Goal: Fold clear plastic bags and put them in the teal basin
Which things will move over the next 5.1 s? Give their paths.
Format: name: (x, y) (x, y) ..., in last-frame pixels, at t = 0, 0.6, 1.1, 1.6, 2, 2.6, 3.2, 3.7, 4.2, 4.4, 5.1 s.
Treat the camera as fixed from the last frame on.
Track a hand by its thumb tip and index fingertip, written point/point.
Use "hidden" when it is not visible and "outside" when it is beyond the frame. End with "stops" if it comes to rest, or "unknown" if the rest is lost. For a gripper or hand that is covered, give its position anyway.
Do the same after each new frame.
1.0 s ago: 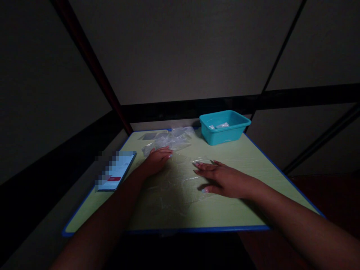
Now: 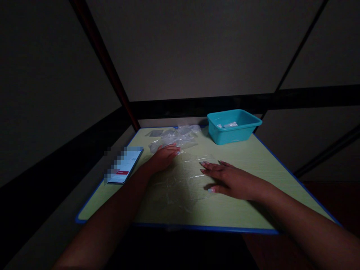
left hand: (176, 152)/(181, 152) (176, 154)/(180, 160) (178, 163)/(180, 170) unknown
right hand: (210, 191)/(200, 171) (210, 191)/(200, 171) (209, 187)/(200, 171) (211, 177)/(207, 165) (210, 173)/(209, 164) (202, 182)/(194, 162) (201, 178)/(194, 161) (205, 173)/(199, 156) (207, 171)/(202, 154) (208, 170)/(203, 155) (208, 225)/(190, 211)

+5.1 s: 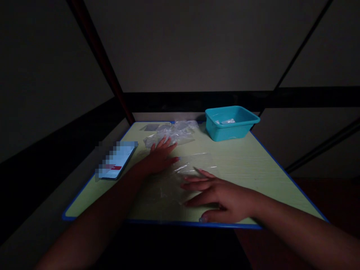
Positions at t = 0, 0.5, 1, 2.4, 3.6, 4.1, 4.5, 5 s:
left hand: (179, 158)/(176, 144) (178, 156)/(176, 143) (178, 178)/(184, 165) (177, 155)/(177, 151) (195, 185)/(189, 163) (164, 172)/(165, 164) (156, 173)/(160, 164) (155, 169)/(159, 161)
right hand: (202, 222)/(185, 207) (199, 233)/(176, 207) (194, 199)/(182, 187) (204, 183)/(194, 161) (201, 181)/(197, 156) (201, 177)/(195, 155) (200, 178)/(194, 156) (191, 185)/(181, 162)

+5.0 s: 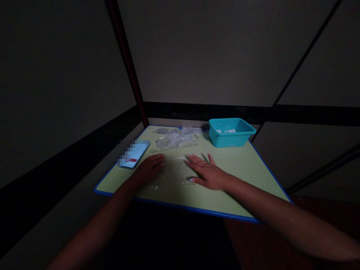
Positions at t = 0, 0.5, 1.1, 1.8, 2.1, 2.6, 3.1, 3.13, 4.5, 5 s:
left hand: (163, 164)/(166, 159) (160, 156)/(162, 157) (157, 154)/(157, 148) (161, 161)/(164, 154) (156, 193)/(165, 177) (152, 203)/(162, 195) (148, 195)/(158, 187) (148, 194)/(158, 187) (159, 176)/(156, 177) (156, 176)/(156, 176)
right hand: (190, 180)/(185, 161) (176, 175)/(172, 160) (177, 169)/(175, 155) (182, 166)/(180, 152) (182, 166)/(180, 153) (181, 169)/(176, 154) (178, 194)/(168, 174) (178, 194)/(168, 174) (178, 206)/(166, 179) (176, 207)/(165, 178)

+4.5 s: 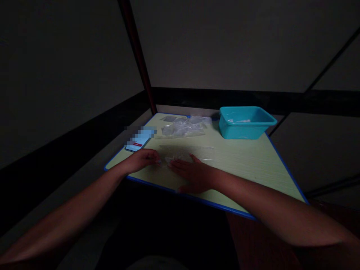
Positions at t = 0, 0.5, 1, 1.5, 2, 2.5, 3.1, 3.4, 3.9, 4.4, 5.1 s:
left hand: (161, 162)/(158, 163) (159, 162)/(160, 162) (159, 161)/(160, 159) (161, 178)/(165, 165) (157, 186)/(164, 168) (156, 184)/(163, 167) (161, 183)/(165, 164) (157, 177)/(160, 161) (179, 167)/(180, 149) (176, 156)/(175, 143) (170, 151)/(172, 140)
right hand: (177, 193)/(168, 166) (176, 193)/(167, 165) (173, 192)/(164, 169) (173, 194)/(164, 169) (173, 194)/(164, 168) (173, 193)/(165, 168) (176, 192)/(166, 169) (178, 189)/(168, 164) (202, 159)/(200, 141) (202, 159)/(199, 141) (175, 182)/(167, 167)

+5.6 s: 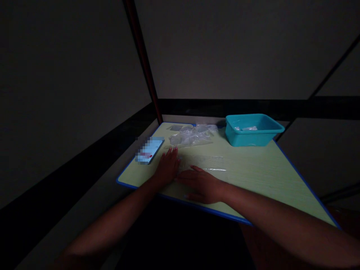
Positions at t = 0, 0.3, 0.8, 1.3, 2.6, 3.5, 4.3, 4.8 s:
left hand: (178, 160)/(177, 150) (177, 158)/(176, 150) (168, 181)/(177, 170) (160, 189)/(169, 176) (163, 190)/(170, 174) (160, 187)/(164, 170) (166, 185)/(172, 171) (165, 183)/(165, 167)
right hand: (186, 199)/(174, 181) (185, 201)/(173, 181) (184, 204)/(172, 181) (185, 205)/(174, 181) (189, 203)/(176, 183) (188, 207)/(176, 183) (188, 209)/(175, 184) (189, 212)/(174, 182)

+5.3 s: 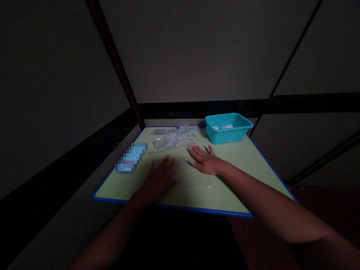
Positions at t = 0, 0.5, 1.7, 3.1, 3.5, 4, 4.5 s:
left hand: (174, 180)/(174, 162) (173, 177)/(175, 161) (160, 154)/(161, 157) (161, 159)/(160, 160) stops
right hand: (190, 163)/(187, 149) (193, 158)/(191, 147) (199, 156)/(201, 156) (200, 159)/(202, 157) stops

